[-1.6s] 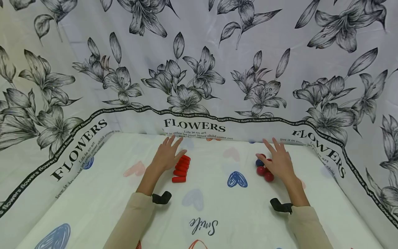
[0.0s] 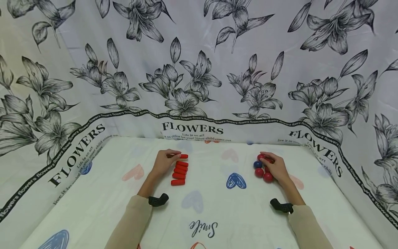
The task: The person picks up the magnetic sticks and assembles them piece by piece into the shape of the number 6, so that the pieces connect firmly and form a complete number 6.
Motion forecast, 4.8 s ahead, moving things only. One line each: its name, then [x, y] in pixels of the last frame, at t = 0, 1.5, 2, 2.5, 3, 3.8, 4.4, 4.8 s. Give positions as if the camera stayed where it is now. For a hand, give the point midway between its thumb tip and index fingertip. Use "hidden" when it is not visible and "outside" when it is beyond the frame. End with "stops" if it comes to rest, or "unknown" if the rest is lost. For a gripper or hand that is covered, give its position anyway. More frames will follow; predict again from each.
red magnetic stick: [182, 156] [199, 153] [203, 155] [206, 157] [210, 161] [215, 165] [215, 169] [215, 170]
red magnetic ball: [261, 158] [256, 151] [247, 154] [240, 158] [233, 161] [225, 166] [225, 170] [225, 171]
left hand: [176, 155] [192, 152] [196, 154] [200, 156] [205, 160] [209, 165] [211, 170] [211, 171]
right hand: [258, 156] [251, 150] [242, 153] [235, 157] [228, 161] [220, 166] [220, 170] [221, 171]

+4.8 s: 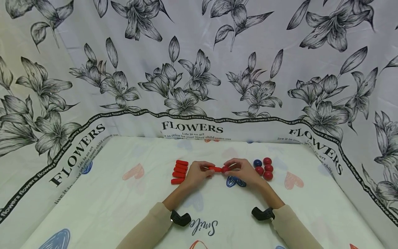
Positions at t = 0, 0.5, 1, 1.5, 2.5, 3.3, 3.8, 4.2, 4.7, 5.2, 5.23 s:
red magnetic ball: [267, 162] [267, 162] [267, 162] [267, 162] [268, 156] [260, 151] [247, 157] [236, 164] [223, 174] [218, 181] [218, 181]
right hand: [221, 170] [236, 157] [249, 151] [260, 153] [265, 154] [256, 151] [242, 156] [231, 164] [219, 175] [213, 182] [213, 181]

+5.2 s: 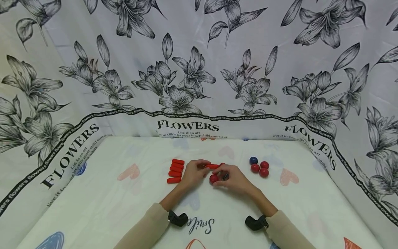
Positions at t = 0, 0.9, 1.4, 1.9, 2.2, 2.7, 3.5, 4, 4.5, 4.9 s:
red magnetic stick: [213, 166] [216, 167] [221, 165] [221, 163] [222, 163] [219, 167] stops
red magnetic ball: [223, 166] [226, 167] [230, 165] [231, 165] [232, 164] [228, 167] stops
red magnetic ball: [214, 179] [214, 179] [214, 179] [213, 178] [211, 171] [209, 167] stops
left hand: [206, 167] [208, 167] [211, 171] [213, 179] [209, 172] [207, 168] [207, 168] [207, 167] [200, 159] [184, 153]
right hand: [210, 179] [215, 169] [220, 166] [221, 165] [221, 165] [218, 168] stops

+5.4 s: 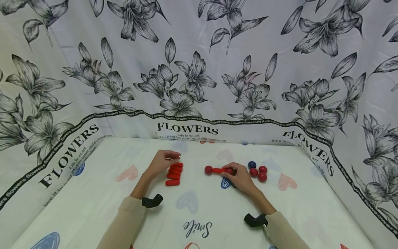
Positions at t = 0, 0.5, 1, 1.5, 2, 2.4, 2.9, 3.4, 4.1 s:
red magnetic stick: [178, 165] [177, 164] [177, 158] [179, 155] [180, 156] [185, 155] [191, 161] [200, 172] [207, 177]
left hand: [174, 158] [173, 163] [173, 157] [176, 152] [179, 153] [185, 156] [190, 162] [199, 175] [207, 182]

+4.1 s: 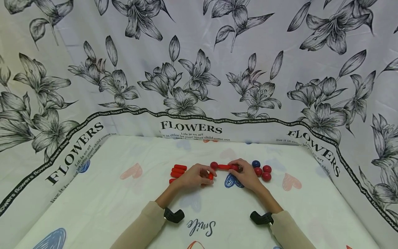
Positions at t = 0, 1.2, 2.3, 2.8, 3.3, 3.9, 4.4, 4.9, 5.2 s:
blue magnetic ball: [256, 164] [256, 164] [256, 164] [256, 164] [258, 157] [250, 158] [236, 170] [219, 180] [213, 181]
left hand: [211, 181] [213, 177] [212, 176] [211, 173] stops
right hand: [225, 169] [224, 167] [249, 156] [251, 162] [255, 154] [246, 156] [231, 170] [215, 181] [210, 182]

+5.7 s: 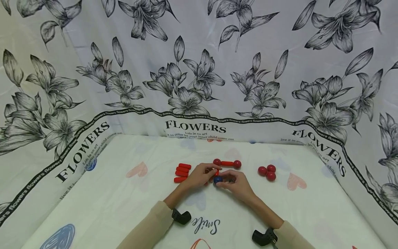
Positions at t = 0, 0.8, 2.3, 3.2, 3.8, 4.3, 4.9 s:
red magnetic stick: [185, 166] [185, 166] hidden [185, 166] [185, 157] [187, 157] [197, 163]
left hand: [215, 171] [215, 171] [203, 162] [181, 166] [181, 157] [184, 157] [195, 165]
right hand: [215, 181] [217, 180] [229, 166] stops

